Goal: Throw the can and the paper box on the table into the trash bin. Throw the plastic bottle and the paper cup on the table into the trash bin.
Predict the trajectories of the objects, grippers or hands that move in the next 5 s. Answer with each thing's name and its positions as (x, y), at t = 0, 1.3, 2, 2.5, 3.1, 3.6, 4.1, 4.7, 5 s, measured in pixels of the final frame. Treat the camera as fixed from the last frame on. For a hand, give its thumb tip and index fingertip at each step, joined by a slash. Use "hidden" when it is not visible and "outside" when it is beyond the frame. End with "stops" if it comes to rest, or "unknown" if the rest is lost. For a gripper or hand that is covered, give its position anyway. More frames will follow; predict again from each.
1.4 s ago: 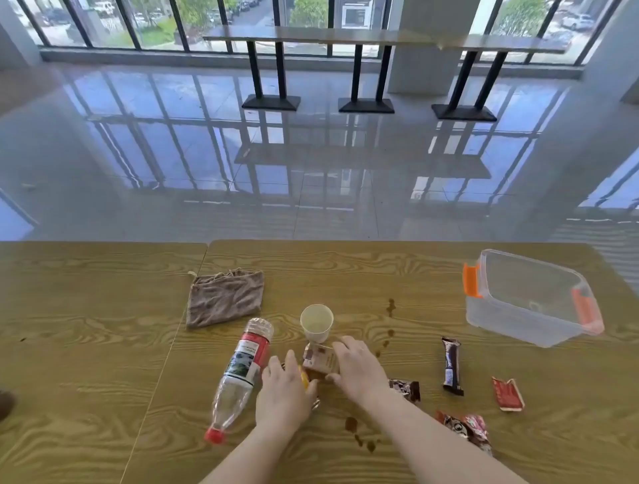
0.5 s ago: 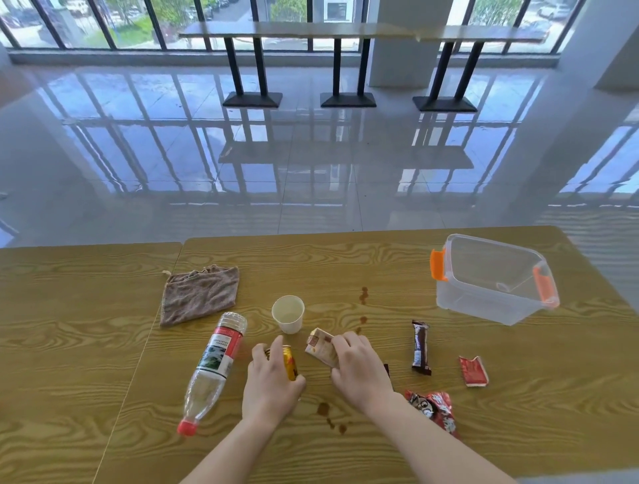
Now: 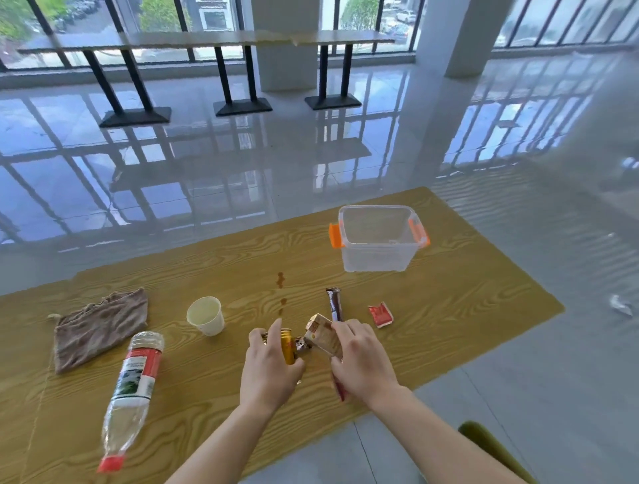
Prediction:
yellow can: (285, 346) (467, 467) outside stops
small paper box: (323, 335) outside outside hidden hidden hidden hidden hidden hidden
plastic bottle with red label: (132, 396) (132, 396) (132, 396) (132, 396) (132, 396) (132, 396) (132, 396) (134, 372) (146, 372)
left hand: (299, 358)/(277, 317) outside/(491, 440) (492, 475)/(485, 444) (510, 466)/(509, 436) (541, 455)/(535, 408) (438, 411)/(427, 356) (252, 392)/(227, 345) (151, 387)/(128, 362) (153, 389)/(125, 357)
right hand: (337, 354)/(332, 325) outside outside outside/(543, 475) (559, 460)/(569, 438) (459, 396)/(466, 358) (301, 371)/(305, 332) (204, 335)/(210, 304) (197, 331)/(191, 292)

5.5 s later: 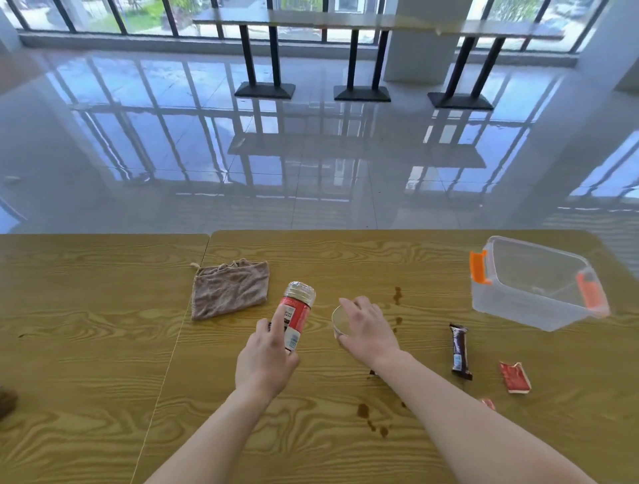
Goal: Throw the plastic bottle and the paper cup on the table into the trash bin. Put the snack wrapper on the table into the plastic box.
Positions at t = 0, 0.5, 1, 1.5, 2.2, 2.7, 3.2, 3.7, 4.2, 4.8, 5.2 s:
plastic bottle with red label: (291, 323) (385, 367) outside outside outside outside hidden hidden hidden hidden hidden
paper cup: (340, 320) (437, 396) outside outside outside outside outside hidden hidden hidden hidden
left hand: (294, 351)/(278, 304) (383, 397)/(379, 334) outside outside outside outside outside outside outside outside (562, 372)/(548, 320)
right hand: (342, 333)/(343, 297) (428, 412)/(449, 367) outside outside outside outside outside outside outside outside outside

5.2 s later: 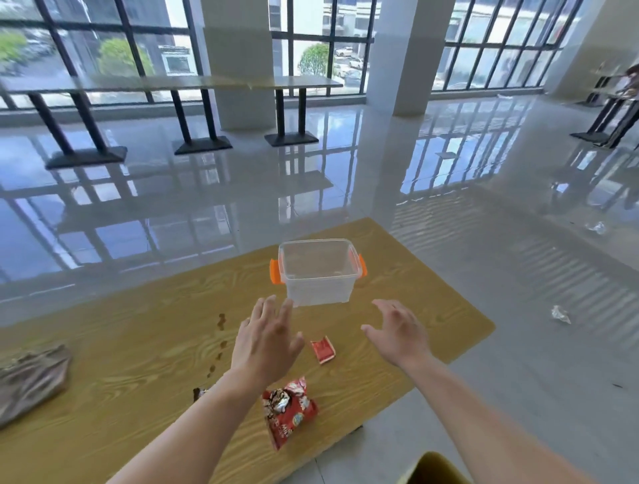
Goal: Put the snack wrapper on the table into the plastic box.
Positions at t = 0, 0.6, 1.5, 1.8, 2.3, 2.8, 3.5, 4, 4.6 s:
clear plastic box with orange handles: (318, 271) (317, 273) (291, 271) (222, 302) (95, 420) (91, 439) stops
patterned brown snack wrapper: (200, 393) (200, 393) (200, 393) (200, 393) (200, 393) (206, 394) (215, 395) (235, 386) (119, 394)
left hand: (300, 330)/(288, 296) (292, 268)/(279, 259) (256, 270)/(260, 269) (176, 320)/(169, 309) outside outside (45, 461)/outside outside outside
right hand: (363, 324)/(376, 300) (352, 260)/(356, 253) (330, 243)/(341, 254) (275, 273)/(282, 273) (156, 369)/(162, 371) (141, 391)/(149, 392) (231, 382)/(229, 387) (246, 373)/(246, 378) (134, 372)/(126, 381)

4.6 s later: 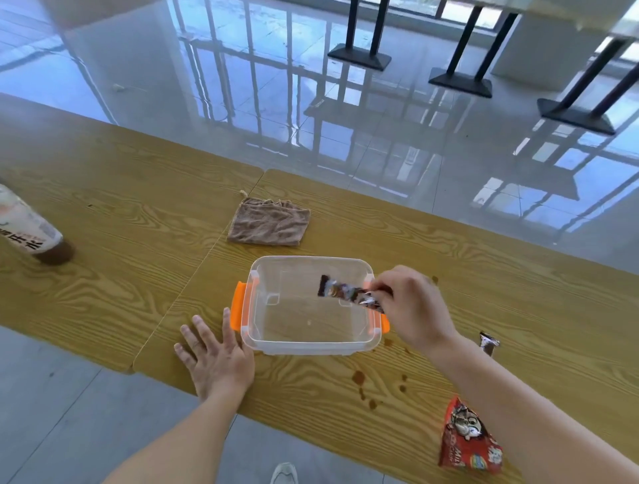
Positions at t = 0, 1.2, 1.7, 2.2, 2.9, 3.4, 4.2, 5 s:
clear plastic box with orange handles: (310, 305) (310, 305) (310, 305) (310, 305) (310, 305) (308, 308) (462, 284) (539, 287)
patterned brown snack wrapper: (349, 293) (587, 286) stops
large red snack bag: (469, 437) (455, 432) (458, 429) (393, 301) (304, 316) (543, 288) stops
left hand: (234, 332)/(221, 319) (248, 340)/(226, 322) (253, 348)/(222, 319) (252, 348)/(223, 319) (252, 349)/(223, 320) (228, 294)/(237, 293) (415, 264)/(402, 247) (488, 268)/(471, 253)
right hand: (380, 291)/(370, 293) (449, 443)/(462, 401) (457, 439)/(472, 408) (390, 316)/(413, 282) (304, 313)/(321, 306) (367, 313)/(384, 299) (533, 291)/(536, 292) (582, 302)/(585, 290)

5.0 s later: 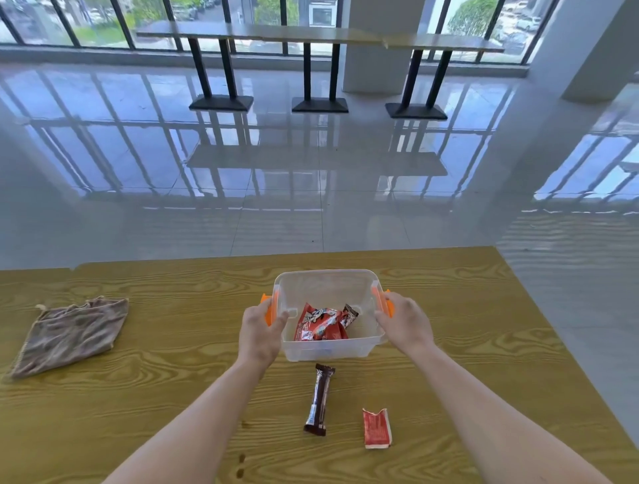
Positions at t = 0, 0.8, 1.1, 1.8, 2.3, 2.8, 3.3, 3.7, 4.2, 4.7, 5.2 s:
clear plastic box with orange handles: (327, 313) (324, 311) (324, 311) (324, 311) (324, 311) (324, 311) (324, 311) (324, 311) (325, 310) (336, 310) (389, 296)
small red packet: (376, 428) (369, 425) (384, 367) (357, 318) stops
dark brown bar wrapper: (319, 399) (319, 399) (319, 399) (319, 399) (319, 399) (334, 380) (320, 290) (343, 334) (343, 334) (343, 334) hidden
left hand: (287, 309)/(277, 296) (308, 315)/(288, 283) (306, 317)/(290, 283) (307, 317)/(285, 284) (303, 320)/(283, 283) (302, 320)/(284, 282) (303, 319)/(282, 281) (299, 320)/(282, 282) (281, 308)/(278, 319) (288, 310)/(287, 316) (340, 291)/(337, 299)
right hand: (377, 308)/(381, 293) (367, 425)/(369, 412) (378, 369)/(384, 345) (365, 331)/(361, 321) (324, 388)/(335, 379) (332, 393)/(337, 391) (336, 295)/(326, 298) (364, 294)/(366, 283) (376, 309)/(388, 303) (392, 317)/(395, 325) (446, 305)/(448, 311)

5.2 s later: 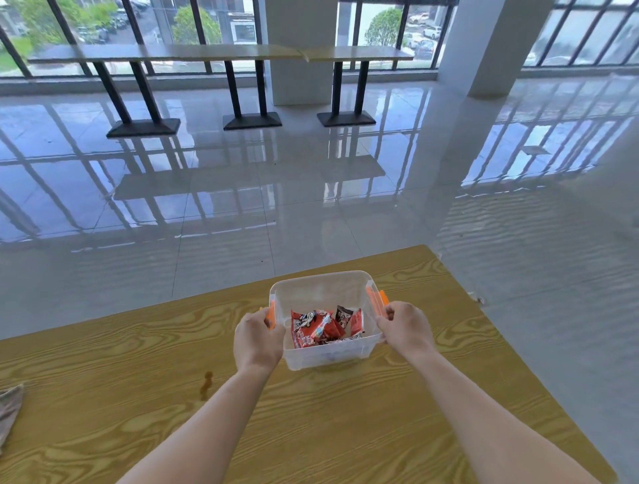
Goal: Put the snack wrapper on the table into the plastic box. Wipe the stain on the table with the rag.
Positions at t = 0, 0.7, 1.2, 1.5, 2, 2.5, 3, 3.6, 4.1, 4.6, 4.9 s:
clear plastic box with orange handles: (326, 319) (355, 286) stops
brown rag: (9, 414) (9, 414) (9, 414) (9, 414) (9, 414) (9, 414) (9, 414) outside (67, 470) outside outside
left hand: (273, 326)/(270, 336) (312, 290)/(312, 297) (323, 285)/(319, 289) (315, 296)/(300, 273) (266, 332)/(242, 294) (128, 446)/(82, 406) outside outside outside outside outside
right hand: (381, 319)/(385, 325) (404, 282)/(408, 289) (400, 280)/(408, 286) (403, 280)/(408, 272) (332, 322)/(332, 304) (216, 390)/(219, 354) outside/(46, 455) outside outside outside outside

